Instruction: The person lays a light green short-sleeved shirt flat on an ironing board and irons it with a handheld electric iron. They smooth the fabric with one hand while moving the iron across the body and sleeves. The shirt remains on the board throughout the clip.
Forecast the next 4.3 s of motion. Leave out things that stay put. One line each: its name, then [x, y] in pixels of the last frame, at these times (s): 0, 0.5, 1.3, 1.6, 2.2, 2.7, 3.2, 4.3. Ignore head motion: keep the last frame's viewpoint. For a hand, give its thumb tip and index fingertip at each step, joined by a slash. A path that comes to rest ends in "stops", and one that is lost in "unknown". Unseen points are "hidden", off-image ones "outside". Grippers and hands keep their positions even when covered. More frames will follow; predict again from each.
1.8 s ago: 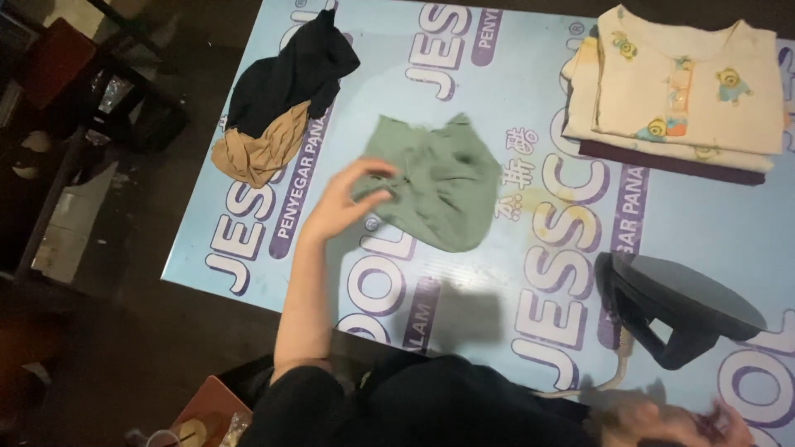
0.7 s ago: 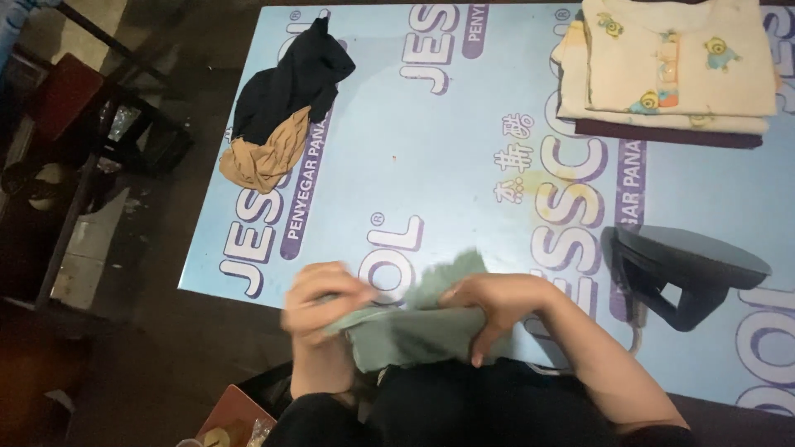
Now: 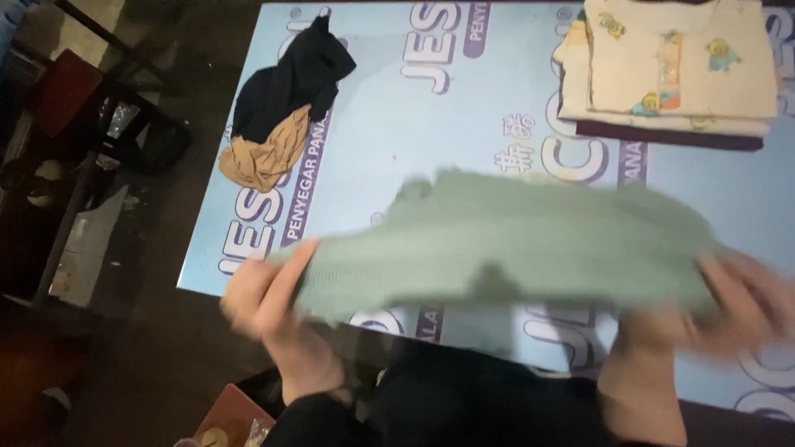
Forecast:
light green short-sleeved shirt: [497, 242] [420, 193] [451, 188] [452, 186] [459, 216] [451, 213] stops
left hand: [281, 260]/[307, 246] [286, 104]/[289, 71] [355, 253]/[346, 250] [391, 191]/[379, 167] [378, 193]/[363, 169] [384, 147]/[368, 129] [432, 155]/[417, 129] [478, 166]/[476, 140]
right hand: [668, 256]/[681, 231] [614, 67]/[619, 29] [650, 132]/[684, 103] [484, 206]/[501, 172] [527, 209]/[536, 183] [517, 151]/[532, 124] [478, 175]/[485, 149] [545, 164]/[557, 140]

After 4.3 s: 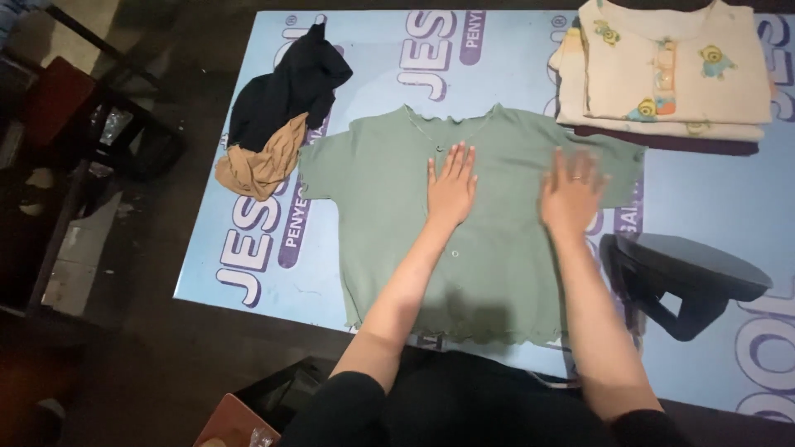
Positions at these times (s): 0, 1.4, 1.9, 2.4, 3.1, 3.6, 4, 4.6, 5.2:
black electric iron: [683, 282] [683, 282] [683, 282] [683, 282] [498, 221] [492, 225] [483, 181] [494, 174] [509, 175]
left hand: [476, 176]/[473, 151] [399, 155]/[386, 132] [385, 157]/[366, 134] [463, 182]/[454, 151] [447, 176]/[448, 152] [451, 176]/[455, 153] [449, 175]/[455, 155] [458, 179]/[460, 154] [469, 186]/[462, 157]
right hand: [542, 175]/[554, 151] [505, 198]/[521, 167] [524, 189]/[540, 163] [651, 320]/[727, 330] [500, 211]/[498, 216] [514, 303]/[527, 249] [486, 219]/[502, 184] [507, 198]/[512, 179] [524, 196]/[528, 179]

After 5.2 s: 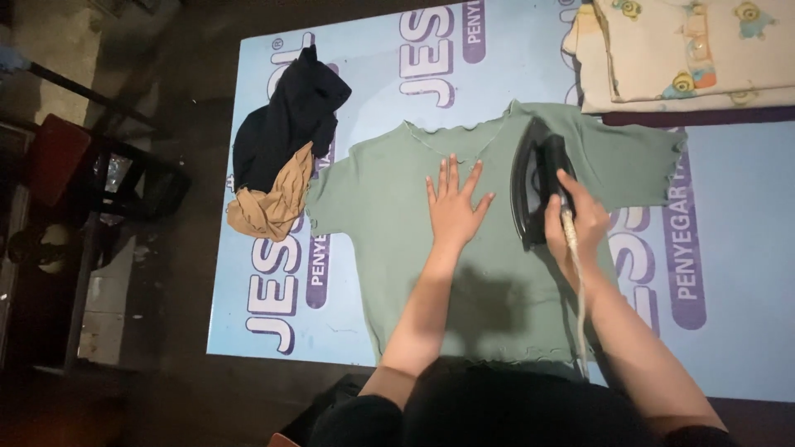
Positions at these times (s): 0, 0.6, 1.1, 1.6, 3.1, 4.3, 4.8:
black electric iron: [540, 183] [547, 231] [555, 284] [561, 303] [559, 240] [543, 265] [539, 262]
left hand: [492, 192]/[480, 162] [493, 190]/[480, 161] [493, 187]/[481, 158] [493, 187]/[481, 161] [480, 185]/[475, 162] [426, 202]/[402, 183] [453, 191]/[439, 169]
right hand: [558, 199]/[560, 181] [566, 252]/[570, 236] [576, 304]/[577, 285] [579, 335]/[579, 313] [593, 266]/[577, 244] [590, 278]/[574, 261] [575, 280]/[559, 260]

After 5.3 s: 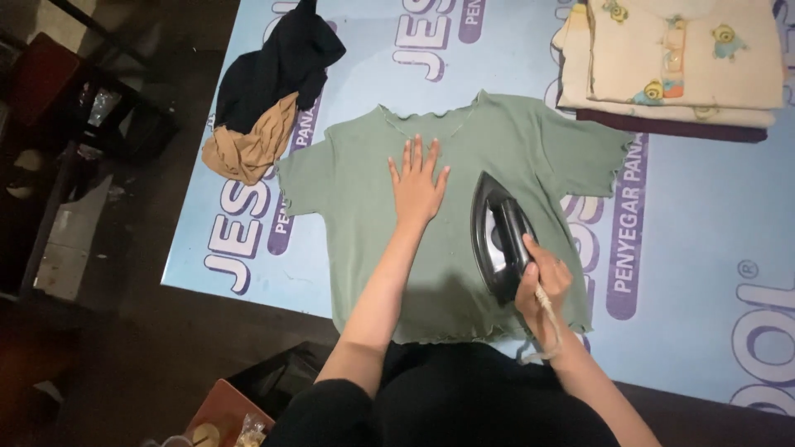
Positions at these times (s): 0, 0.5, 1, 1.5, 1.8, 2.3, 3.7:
black electric iron: [502, 237] [517, 254] [501, 228] [487, 233] [500, 279] [498, 257] [540, 268]
right hand: [534, 262]/[524, 238] [547, 283]/[541, 260] [530, 252]/[521, 232] [519, 258]/[507, 239] [535, 313]/[525, 288] [526, 283]/[516, 262] [577, 304]/[568, 277]

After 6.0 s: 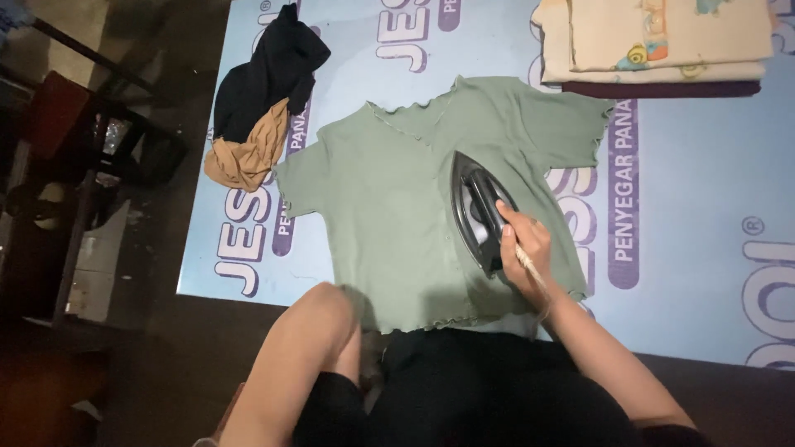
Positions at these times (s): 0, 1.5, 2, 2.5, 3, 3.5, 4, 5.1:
black electric iron: [482, 214] [478, 219] [479, 231] [466, 199] [467, 206] [479, 208] [509, 248] [484, 247]
right hand: [512, 232]/[500, 212] [506, 234]/[496, 214] [508, 248]/[497, 229] [489, 217]/[480, 197] [496, 219]/[484, 200] [507, 225]/[496, 204] [544, 270]/[532, 248] [513, 270]/[504, 251]

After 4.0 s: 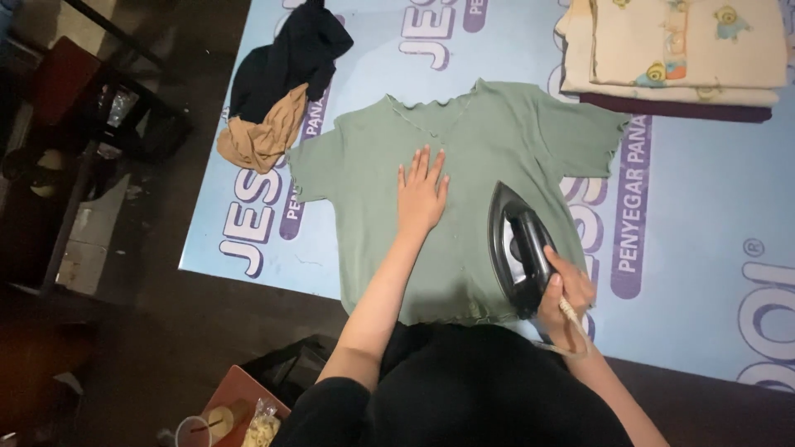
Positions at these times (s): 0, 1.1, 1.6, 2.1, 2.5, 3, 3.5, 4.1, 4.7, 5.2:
black electric iron: [520, 248] [496, 245] [480, 202] [491, 210] [513, 243] [504, 219] [498, 198] [498, 202] [501, 218] [515, 241]
right hand: [555, 272]/[543, 250] [524, 271]/[515, 252] [508, 224]/[500, 204] [523, 232]/[511, 214] [542, 275]/[532, 250] [524, 241]/[523, 224] [518, 216]/[514, 196] [529, 224]/[518, 204] [530, 245]/[520, 223] [551, 268]/[540, 245]

